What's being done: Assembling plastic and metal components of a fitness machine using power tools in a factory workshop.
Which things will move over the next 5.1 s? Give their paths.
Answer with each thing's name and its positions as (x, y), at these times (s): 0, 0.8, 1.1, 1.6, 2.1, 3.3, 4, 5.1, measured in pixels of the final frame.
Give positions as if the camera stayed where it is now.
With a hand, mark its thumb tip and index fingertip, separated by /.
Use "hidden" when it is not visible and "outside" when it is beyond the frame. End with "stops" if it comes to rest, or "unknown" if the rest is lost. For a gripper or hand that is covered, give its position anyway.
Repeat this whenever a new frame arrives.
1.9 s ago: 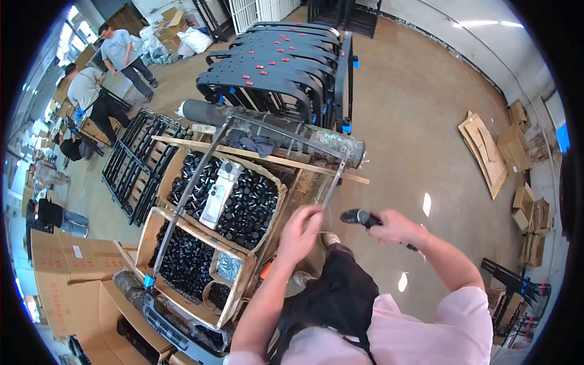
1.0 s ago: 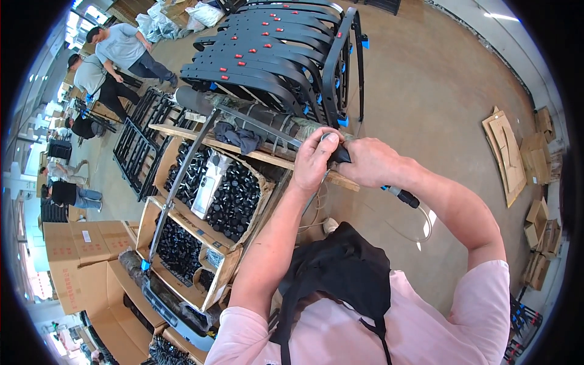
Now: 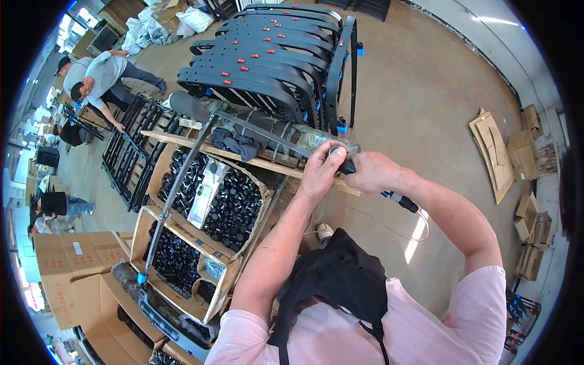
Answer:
black pneumatic drill with air hose: (346, 165) (353, 147) (237, 99) (195, 88) (195, 91) (204, 85) (144, 178) (142, 207)
left hand: (341, 151)/(348, 151) (350, 125)/(354, 129) (228, 85)/(237, 86) (190, 77)/(196, 78) (188, 80)/(195, 81) (195, 75)/(202, 78) (131, 168)/(139, 165) (129, 200)/(136, 196)
right hand: (355, 182)/(362, 180) (350, 167)/(357, 165) (240, 113)/(254, 112) (201, 96)/(214, 95) (202, 98)/(214, 100) (211, 98)/(210, 99) (149, 188)/(161, 181) (148, 216)/(159, 210)

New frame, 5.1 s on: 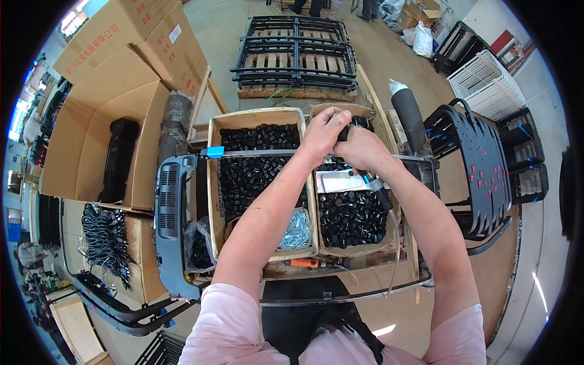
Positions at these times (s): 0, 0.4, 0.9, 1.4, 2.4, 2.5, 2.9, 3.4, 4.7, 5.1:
black pneumatic drill with air hose: (343, 133) (344, 133) (346, 128) (371, 291) (343, 320) (343, 320) (348, 313) (349, 308) (228, 216) (223, 202)
left hand: (347, 114)/(350, 119) (346, 114)/(350, 122) (351, 105)/(353, 116) (382, 281)/(380, 277) (351, 314)/(352, 308) (352, 315)/(352, 309) (354, 310)/(354, 305) (360, 304)/(360, 297) (230, 208)/(226, 214) (222, 193)/(215, 198)
right hand: (340, 149)/(347, 156) (340, 154)/(343, 157) (342, 149)/(344, 150) (363, 305)/(378, 300) (342, 332)/(353, 322) (343, 331)/(353, 318) (345, 324)/(355, 309) (348, 322)/(351, 313) (245, 239)/(238, 212) (235, 224)/(233, 195)

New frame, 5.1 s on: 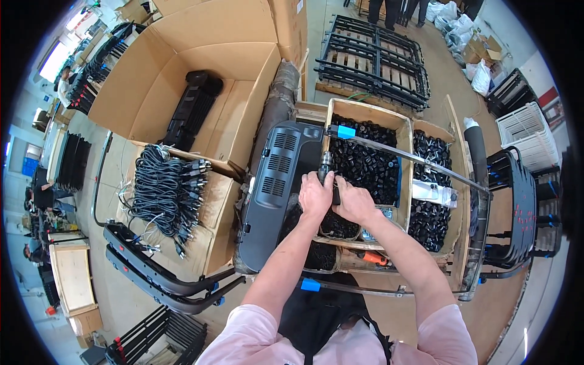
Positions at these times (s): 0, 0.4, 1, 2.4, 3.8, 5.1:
black pneumatic drill with air hose: (328, 182) (327, 181) (325, 178) (323, 176) (337, 180) (338, 173)
left hand: (331, 173)/(317, 177) (330, 173)/(316, 177) (330, 170)/(312, 171) (329, 173)/(311, 173) (342, 178)/(326, 180) (344, 170)/(325, 168)

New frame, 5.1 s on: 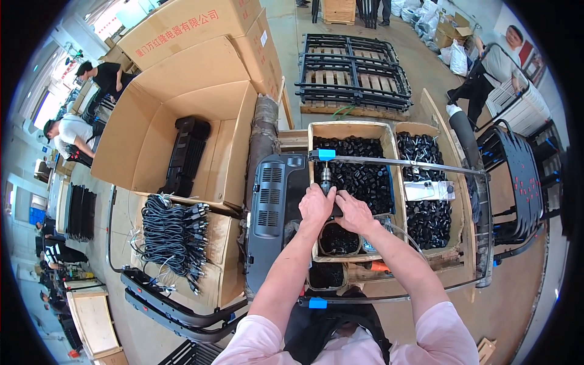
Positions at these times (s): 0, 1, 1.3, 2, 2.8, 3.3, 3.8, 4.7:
black pneumatic drill with air hose: (328, 193) (331, 212) (328, 303) (314, 342) (305, 330) (305, 326) (303, 326) (311, 332)
left hand: (334, 189)/(316, 191) (336, 205)/(319, 206) (324, 282)/(325, 279) (313, 321)/(314, 323) (307, 311)/(304, 316) (308, 308)/(305, 310) (306, 307)/(304, 306) (313, 311)/(310, 312)
right hand: (337, 220)/(337, 200) (339, 237)/(340, 217) (339, 313)/(339, 300) (322, 347)/(323, 331) (312, 337)/(317, 320) (312, 334)/(318, 313) (311, 335)/(312, 323) (317, 339)/(320, 325)

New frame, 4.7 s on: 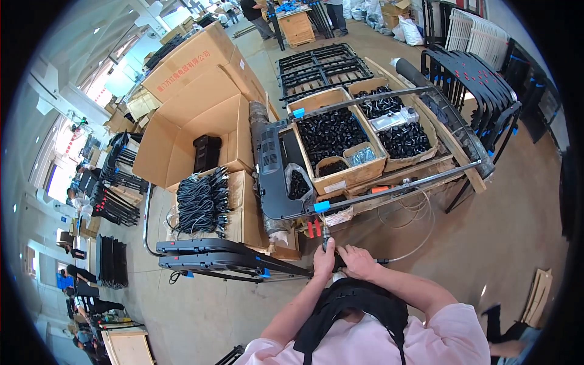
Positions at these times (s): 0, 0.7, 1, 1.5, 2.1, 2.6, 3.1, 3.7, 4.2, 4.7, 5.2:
black pneumatic drill with air hose: (332, 255) (335, 252) (335, 249) (335, 246) (337, 253) (356, 261) (438, 184) (436, 172) stops
black round threaded foot knob: hidden hidden hidden hidden hidden hidden hidden (394, 135) (421, 86) (430, 86) (428, 87)
black round threaded foot knob: hidden hidden hidden hidden hidden hidden hidden hidden hidden (437, 147) (486, 165)
left hand: (330, 240)/(331, 248) (333, 236)/(334, 245) (334, 234)/(333, 242) (334, 230)/(333, 238) (337, 237)/(337, 245) (355, 250)/(353, 255) (401, 156)/(401, 154) (398, 139)/(395, 137) (421, 89)/(418, 87) (428, 89)/(431, 86) (425, 89)/(427, 85)
right hand: (344, 269)/(340, 250) (346, 268)/(346, 246) (346, 265)/(345, 238) (348, 261)/(343, 238) (350, 265)/(344, 248) (368, 274)/(362, 254) (433, 204)/(440, 192) (446, 201)/(443, 202) (408, 157)/(408, 158) (441, 146)/(438, 144) (485, 168)/(486, 160)

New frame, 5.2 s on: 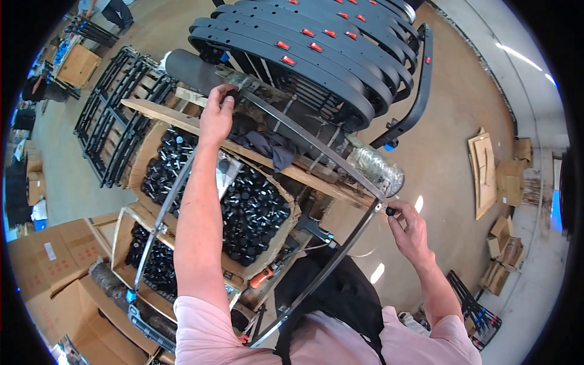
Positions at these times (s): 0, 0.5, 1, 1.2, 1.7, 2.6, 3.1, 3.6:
black round threaded foot knob: (391, 211) (384, 209) (383, 205) (384, 206) (383, 205) (391, 203) (384, 204) (380, 203)
left hand: (229, 99)/(230, 86) (235, 95)/(237, 84) (239, 94)/(238, 86) (237, 94)/(234, 86) (239, 94)/(235, 85) (241, 93)/(237, 84) (246, 98)/(235, 80) (174, 101)/(157, 97)
right hand: (391, 219)/(390, 205) (386, 217)/(383, 205) (383, 209)/(388, 199) (384, 215)/(389, 203) (383, 212)/(386, 198) (395, 217)/(402, 205) (395, 218)/(395, 207) (382, 212)/(391, 202)

